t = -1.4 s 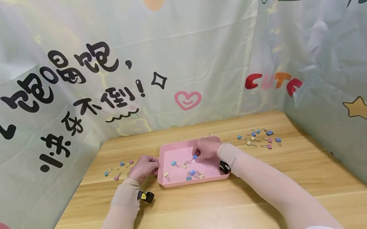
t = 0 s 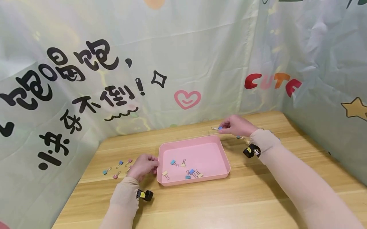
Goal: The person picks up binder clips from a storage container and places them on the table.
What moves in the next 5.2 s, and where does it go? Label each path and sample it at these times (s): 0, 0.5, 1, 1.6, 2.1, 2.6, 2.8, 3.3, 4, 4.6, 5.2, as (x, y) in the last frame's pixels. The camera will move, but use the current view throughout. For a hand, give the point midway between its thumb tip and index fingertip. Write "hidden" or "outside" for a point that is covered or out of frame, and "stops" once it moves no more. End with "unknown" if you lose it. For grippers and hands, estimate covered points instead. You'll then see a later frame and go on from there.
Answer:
blue binder clip: (220, 128) (231, 137) (237, 142) (239, 141) hidden hidden hidden hidden hidden hidden hidden
left hand: (162, 163) (162, 164) (162, 163) (162, 163) (162, 163) (162, 163) (162, 163) (161, 163) (162, 163) (157, 159) (173, 152)
right hand: (222, 133) (235, 140) (243, 145) (243, 144) (238, 141) (229, 143) (225, 147) stops

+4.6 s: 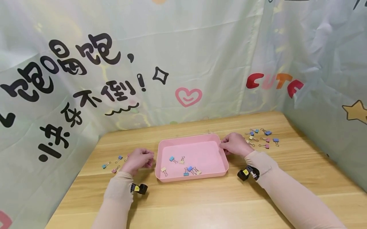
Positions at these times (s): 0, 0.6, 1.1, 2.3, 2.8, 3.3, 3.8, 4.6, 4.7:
yellow binder clip: (198, 172) (198, 172) (198, 172) (203, 172) (204, 171) (200, 161) (178, 149) (131, 154) (126, 156)
left hand: (156, 156) (173, 149) (190, 150) (206, 174) (207, 173) (203, 164) (181, 152) (133, 157) (128, 160)

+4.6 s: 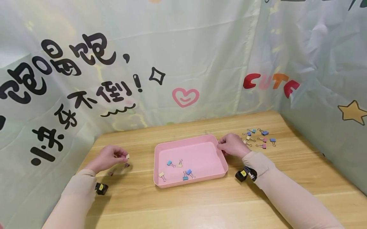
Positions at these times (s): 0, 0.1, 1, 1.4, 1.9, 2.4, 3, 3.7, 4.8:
yellow binder clip: (127, 156) (122, 159) (100, 178) stops
yellow binder clip: (180, 165) (180, 165) (180, 165) (180, 165) (180, 165) (180, 165) (180, 165) hidden (190, 161)
left hand: (129, 159) (124, 162) (102, 181) (103, 178) (123, 161) (153, 152) (179, 156) (184, 169) (192, 163)

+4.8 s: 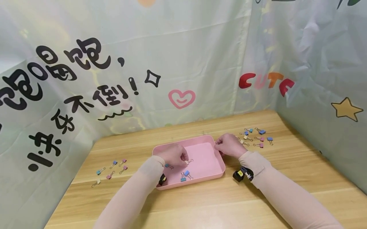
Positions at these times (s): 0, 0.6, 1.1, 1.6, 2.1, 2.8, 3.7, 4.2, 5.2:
yellow binder clip: (187, 162) (184, 156) (161, 147) (140, 154) (133, 162) (130, 162) (128, 163) stops
left hand: (189, 164) (188, 158) (164, 149) (142, 157) (135, 165) (132, 164) (154, 153) (174, 153) (188, 174)

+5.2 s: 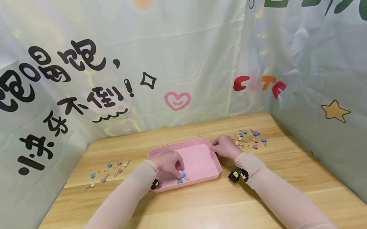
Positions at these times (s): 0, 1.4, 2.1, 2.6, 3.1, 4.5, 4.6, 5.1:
blue binder clip: (183, 176) (187, 165) (151, 156) (129, 166) (118, 177) hidden hidden hidden
left hand: (184, 175) (189, 169) (154, 159) (131, 169) (121, 180) (150, 157) (154, 157) (172, 158)

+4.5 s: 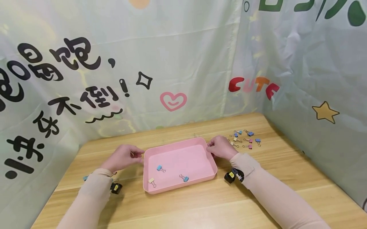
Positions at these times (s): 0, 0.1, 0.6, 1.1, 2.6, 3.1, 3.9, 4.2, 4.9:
teal binder clip: (186, 179) (186, 179) (186, 179) (186, 179) (194, 173) (185, 162) (141, 159) (122, 167) (104, 188)
left hand: (146, 158) (150, 158) (169, 159) (184, 168) (196, 177) (188, 166) (143, 163) (124, 170) (106, 193)

